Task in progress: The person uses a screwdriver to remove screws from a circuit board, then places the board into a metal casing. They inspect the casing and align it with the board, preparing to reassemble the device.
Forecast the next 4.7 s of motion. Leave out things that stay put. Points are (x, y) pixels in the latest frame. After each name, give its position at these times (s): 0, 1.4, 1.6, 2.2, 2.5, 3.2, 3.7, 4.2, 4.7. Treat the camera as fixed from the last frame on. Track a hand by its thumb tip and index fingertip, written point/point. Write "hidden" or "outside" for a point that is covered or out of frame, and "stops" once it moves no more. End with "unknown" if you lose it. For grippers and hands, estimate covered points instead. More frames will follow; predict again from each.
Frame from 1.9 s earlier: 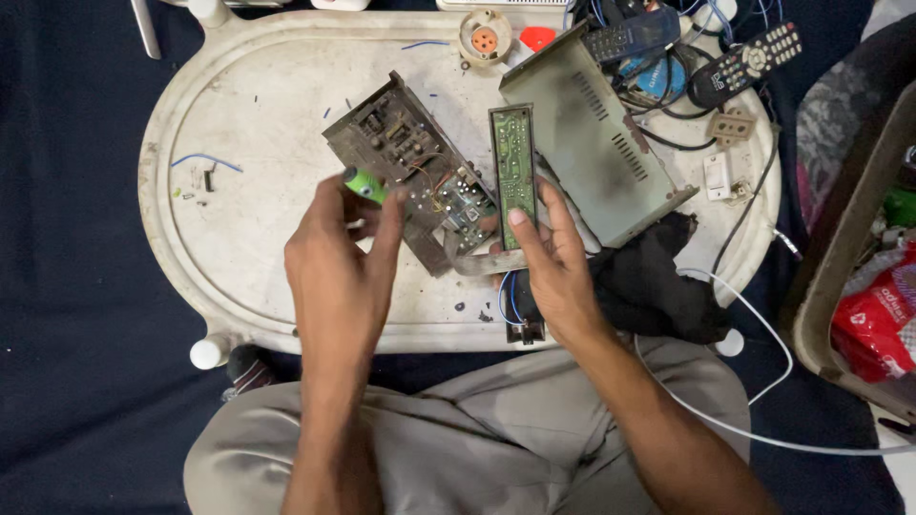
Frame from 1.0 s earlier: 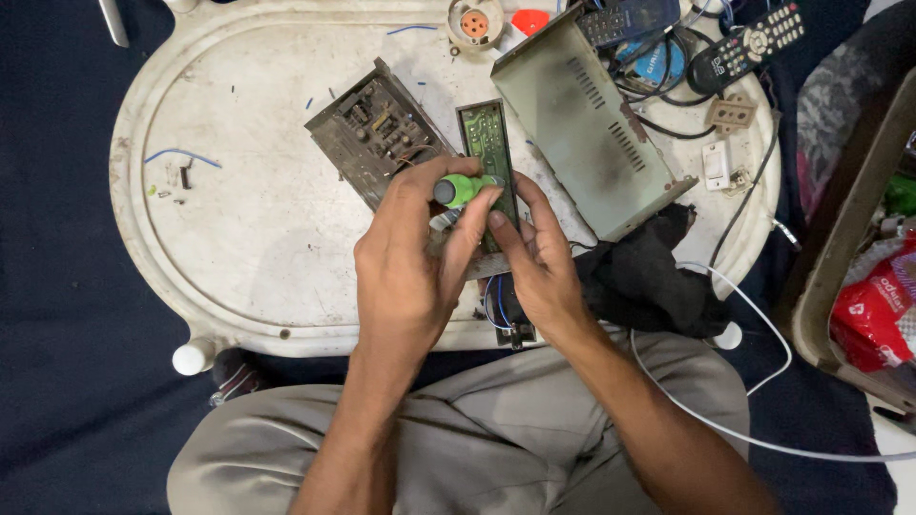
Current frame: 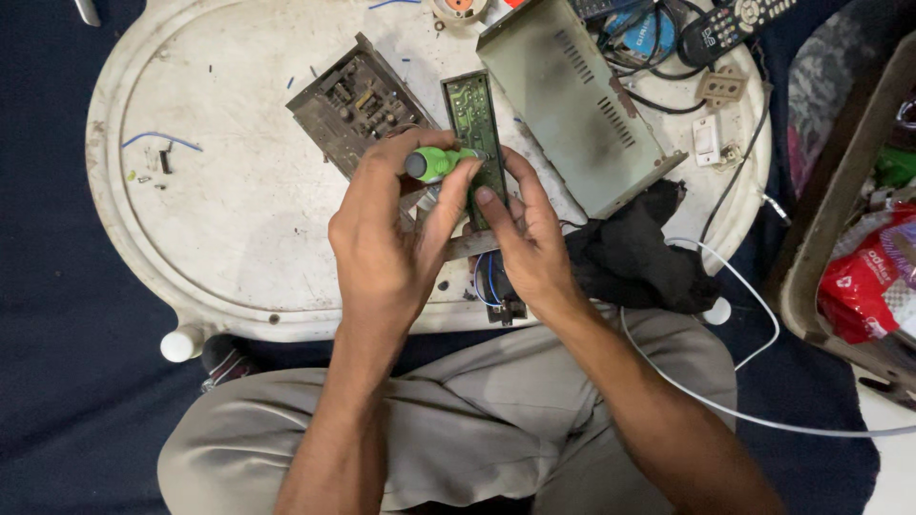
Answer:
green-handled screwdriver: (437, 163) (441, 162) (441, 160) (435, 161) (435, 161) (433, 158) (407, 139) (393, 133) (404, 139)
left hand: (472, 171)/(434, 133) (475, 168)/(437, 134) (474, 169)/(439, 131) (471, 165)/(432, 130) (471, 166)/(432, 133) (469, 161)/(430, 135) (429, 144)/(402, 114) (404, 135)/(381, 113) (390, 131)/(377, 114)

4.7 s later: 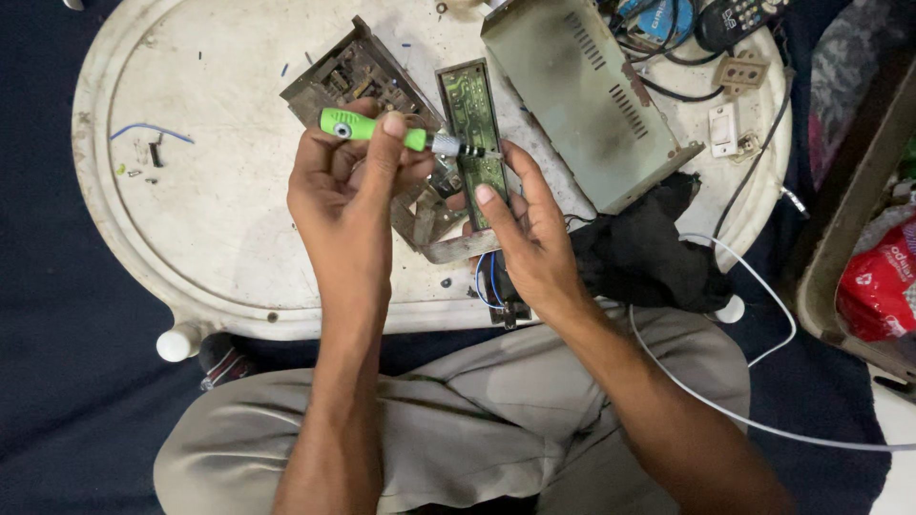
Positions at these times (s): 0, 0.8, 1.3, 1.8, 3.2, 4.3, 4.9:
green-handled screwdriver: (404, 136) (406, 140) (404, 137) (403, 131) (411, 138) (418, 144) (424, 147)
left hand: (389, 127)/(375, 108) (383, 127)/(380, 115) (383, 126)/(371, 109) (409, 130)/(380, 102) (436, 142)/(393, 109) (451, 147)/(403, 116) (464, 153)/(417, 117)
right hand: (482, 192)/(492, 140) (481, 193)/(487, 140) (479, 192)/(487, 142) (482, 190)/(490, 140) (482, 186)/(502, 137) (483, 185)/(511, 121) (481, 187)/(511, 123)

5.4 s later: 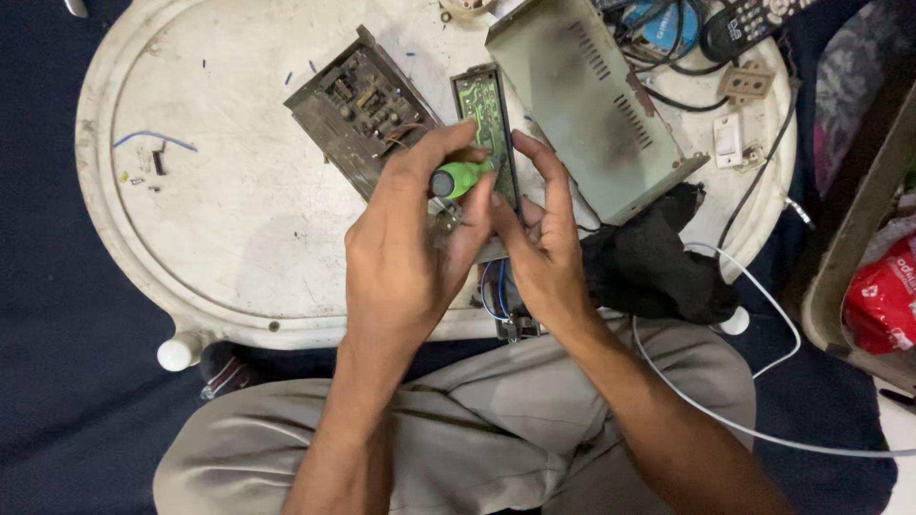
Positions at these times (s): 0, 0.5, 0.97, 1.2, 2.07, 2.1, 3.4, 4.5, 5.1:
green-handled screwdriver: (459, 177) (460, 179) (472, 175) (469, 178) (476, 180) (476, 178) (501, 180) (441, 184) (439, 205)
left hand: (491, 184)/(455, 137) (496, 181)/(437, 153) (490, 185)/(467, 119) (487, 184)/(470, 141) (481, 194)/(456, 155) (481, 195)/(455, 156) (515, 194)/(490, 164) (483, 180)/(444, 129) (492, 191)/(433, 165)

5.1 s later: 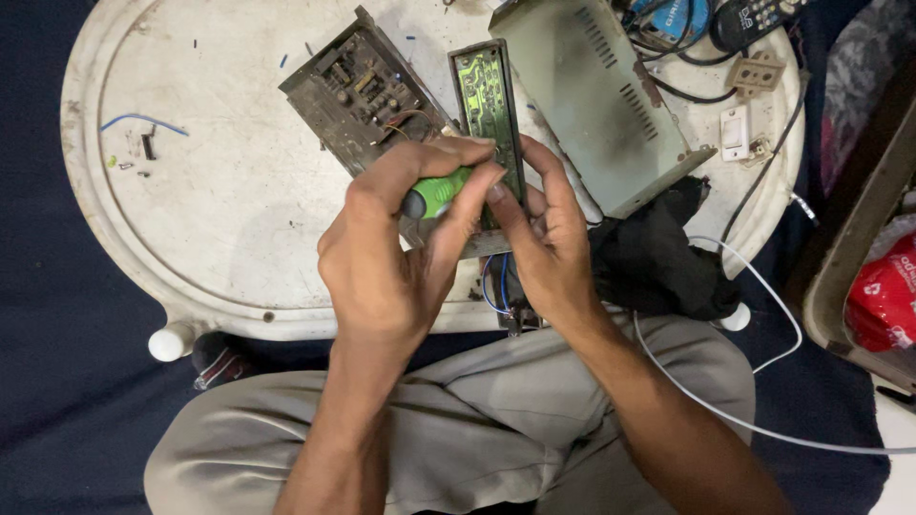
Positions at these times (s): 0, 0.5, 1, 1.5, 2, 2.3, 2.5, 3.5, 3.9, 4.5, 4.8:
green-handled screwdriver: (441, 192) (446, 191) (454, 196) (470, 203) (482, 196) (478, 184) (495, 183) (491, 167) (487, 154) (498, 176) (481, 170)
left hand: (497, 178)/(436, 149) (501, 179)/(443, 150) (505, 180)/(463, 157) (507, 188)/(482, 166) (510, 184)/(490, 155) (509, 168)/(472, 139) (508, 179)/(492, 136) (516, 191)/(496, 128) (499, 175)/(479, 134) (522, 190)/(505, 145) (494, 177)/(493, 143)
right hand: (498, 194)/(515, 138) (497, 195)/(509, 141) (498, 197)/(514, 141) (503, 195)/(521, 139) (497, 198)/(515, 138) (498, 198)/(516, 139) (497, 195)/(517, 135) (502, 196)/(515, 139) (503, 191)/(517, 141) (500, 208)/(512, 160) (504, 202)/(515, 151)

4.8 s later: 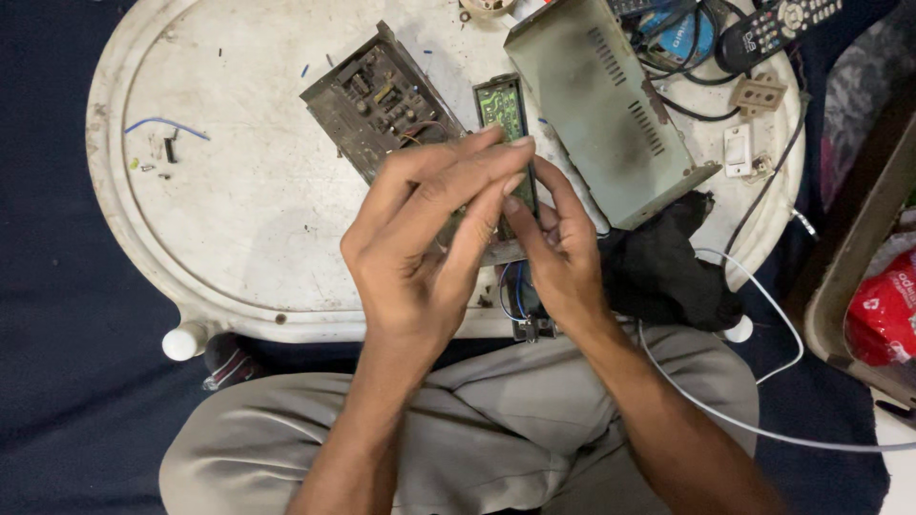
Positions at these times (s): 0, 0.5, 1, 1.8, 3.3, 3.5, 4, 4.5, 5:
green-handled screwdriver: (498, 179) (497, 179) (498, 170) (509, 172) (470, 203) (464, 203) (444, 204) (479, 178) (471, 188)
left hand: (510, 186)/(511, 153) (516, 190)/(509, 148) (512, 182)/(512, 140) (521, 187)/(517, 145) (496, 198)/(465, 190) (486, 197)/(457, 195) (476, 186)/(452, 173) (463, 215)/(463, 178) (486, 191)/(462, 188)
right hand: (512, 210)/(523, 161) (517, 203)/(526, 158) (514, 203)/(530, 153) (508, 211)/(519, 161) (511, 196)/(532, 140) (509, 200)/(529, 145) (511, 200)/(528, 143) (515, 189)/(537, 133) (519, 191)/(540, 131)

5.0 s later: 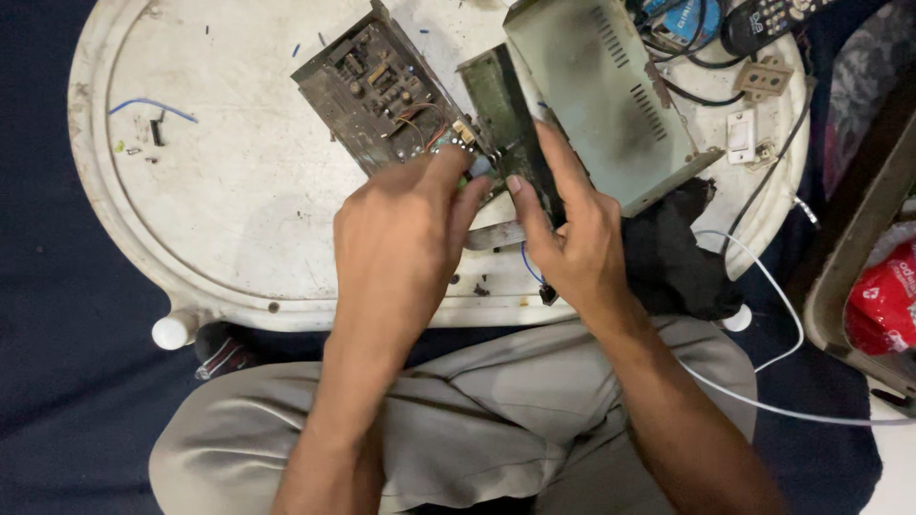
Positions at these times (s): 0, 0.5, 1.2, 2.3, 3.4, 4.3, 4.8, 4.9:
green-handled screwdriver: (467, 179) (453, 193) (462, 191) hidden (468, 195) (473, 200) hidden hidden
narrow black panel with green circuit board: (515, 146) (504, 150) (506, 148) (504, 154) (514, 172) (515, 176) (515, 166) (514, 162)
left hand: (483, 182)/(458, 179) (475, 191)/(465, 200) (493, 184)/(472, 182) (489, 182)/(468, 187) (474, 211)/(481, 163) (482, 209)/(478, 184) (497, 177)/(486, 202) (496, 181)/(485, 195)
right hand: (517, 181)/(539, 118) (513, 186)/(529, 124) (516, 185)/(532, 117) (510, 191)/(522, 131) (519, 198)/(532, 144) (519, 206)/(528, 138) (519, 196)/(529, 131) (514, 194)/(531, 125)

